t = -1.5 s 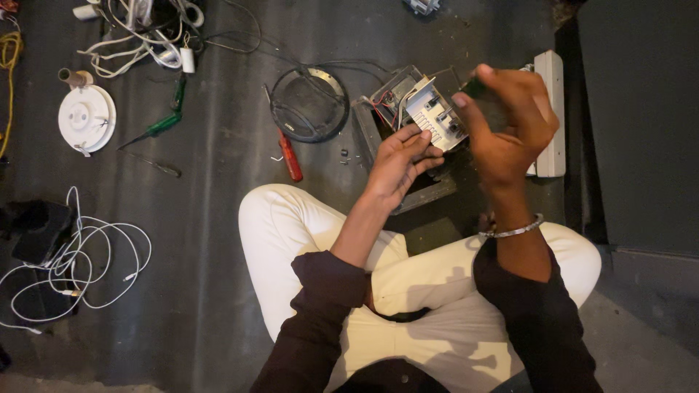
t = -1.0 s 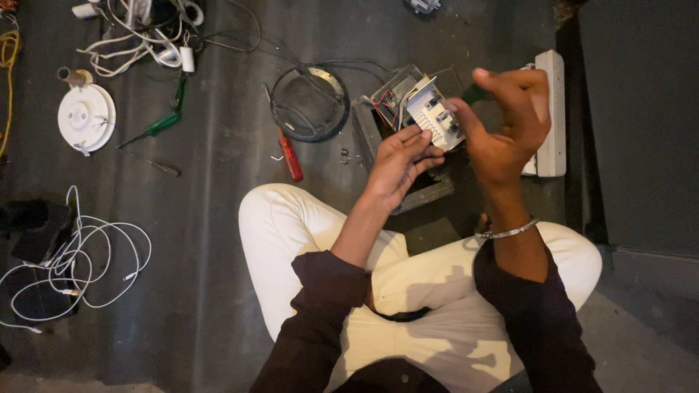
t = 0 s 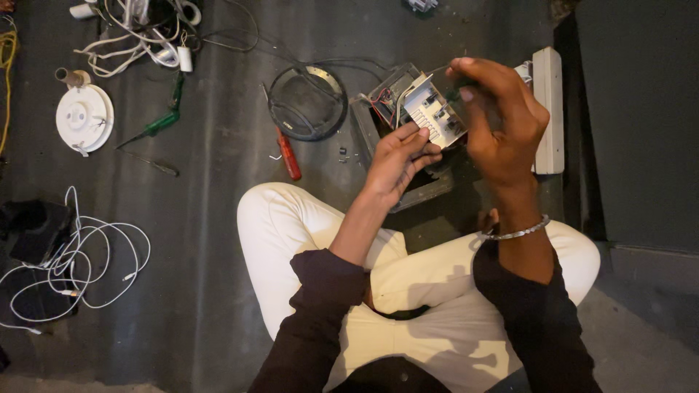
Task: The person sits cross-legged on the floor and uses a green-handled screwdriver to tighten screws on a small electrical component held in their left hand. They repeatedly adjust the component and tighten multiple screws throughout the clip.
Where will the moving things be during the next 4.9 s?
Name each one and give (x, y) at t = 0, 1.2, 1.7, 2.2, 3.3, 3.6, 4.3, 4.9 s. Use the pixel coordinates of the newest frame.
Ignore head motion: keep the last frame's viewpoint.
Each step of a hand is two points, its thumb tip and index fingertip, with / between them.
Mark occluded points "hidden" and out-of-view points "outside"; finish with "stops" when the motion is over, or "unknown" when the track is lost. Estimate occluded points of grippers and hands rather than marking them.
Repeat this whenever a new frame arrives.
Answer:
green-handled screwdriver: (457, 91) (465, 90) (453, 95) (454, 97) (470, 84) (482, 80) (453, 106) (446, 97)
right hand: (461, 87)/(463, 62) (445, 103)/(478, 74) (451, 97)/(460, 70) (454, 98)/(461, 73) (465, 90)/(503, 55) (472, 86)/(507, 53) (434, 111)/(453, 80) (441, 108)/(453, 74)

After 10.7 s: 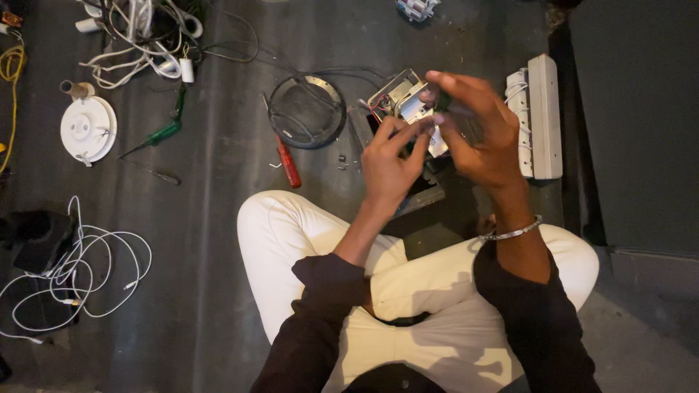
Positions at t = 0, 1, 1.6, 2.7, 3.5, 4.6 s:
green-handled screwdriver: (441, 103) (475, 84) (476, 84) (473, 87) (483, 82) (417, 124)
white circuit board module with metal bracket: (426, 120) (437, 122) (437, 122) (437, 122) (437, 122) (411, 122)
left hand: (428, 132)/(427, 116) (355, 117)/(350, 115) (353, 159)/(342, 154) (353, 161)/(344, 157) (342, 117)/(344, 114) (400, 135)/(400, 127)
right hand: (437, 117)/(444, 79) (465, 100)/(503, 61) (466, 94)/(499, 64) (462, 96)/(499, 64) (470, 89)/(515, 48) (420, 131)/(413, 112)

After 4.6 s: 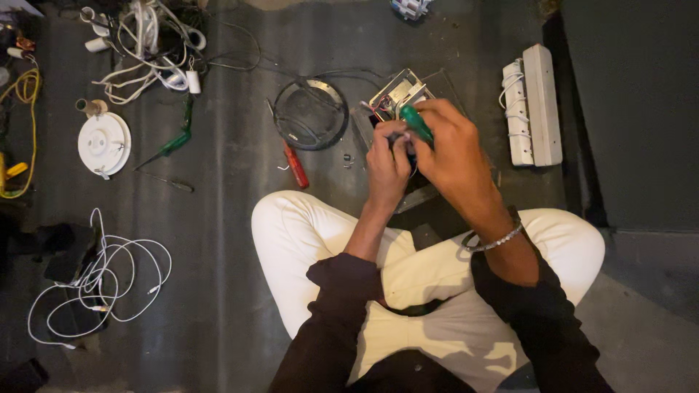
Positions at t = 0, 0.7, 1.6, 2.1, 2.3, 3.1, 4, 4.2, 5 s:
green-handled screwdriver: (416, 124) (417, 118) (417, 116) (416, 115) (415, 115) (416, 125) (417, 116) (418, 121) (445, 108)
white circuit board module with metal bracket: (411, 122) hidden hidden hidden hidden hidden hidden hidden (431, 121)
left hand: (401, 136)/(401, 128) (403, 135)/(399, 130) (405, 138)/(402, 130) (403, 137)/(400, 129) (403, 134)/(399, 127) (405, 138)/(398, 130) (410, 136)/(401, 126) (405, 136)/(401, 127) (415, 123)/(417, 115)
right hand: (419, 131)/(412, 113) (412, 133)/(423, 126) (412, 137)/(418, 119) (412, 135)/(420, 119) (412, 134)/(420, 119) (419, 139)/(430, 128) (420, 133)/(433, 126) (421, 135)/(431, 123) (425, 122)/(438, 108)

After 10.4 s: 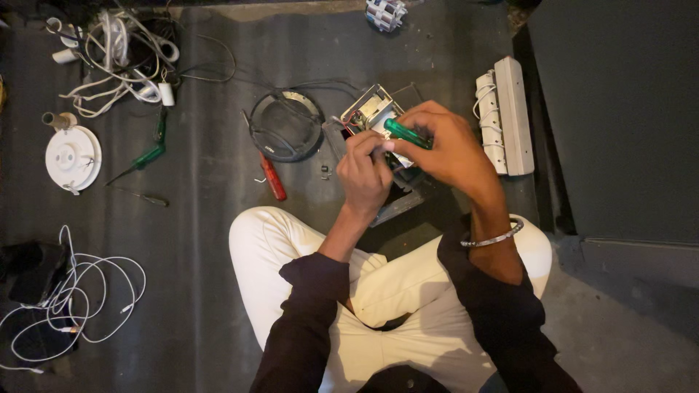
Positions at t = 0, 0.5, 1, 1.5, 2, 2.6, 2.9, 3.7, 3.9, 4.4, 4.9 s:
green-handled screwdriver: (406, 134) (409, 131) (417, 120) (414, 120) (411, 127) (409, 128) (412, 127) (415, 124) stops
left hand: (381, 141)/(379, 138) (380, 142)/(378, 138) (378, 140)/(373, 136) (370, 143)/(373, 144) (380, 150)/(386, 149) (381, 141)/(385, 142) (389, 149)/(391, 147) (389, 148)/(397, 152) (389, 148)/(398, 151) stops
right hand: (389, 147)/(399, 131) (390, 147)/(399, 129) (400, 132)/(411, 122) (407, 128)/(411, 113) (410, 135)/(410, 123) (409, 137)/(409, 123) (406, 136)/(408, 121) (412, 130)/(411, 114) stops

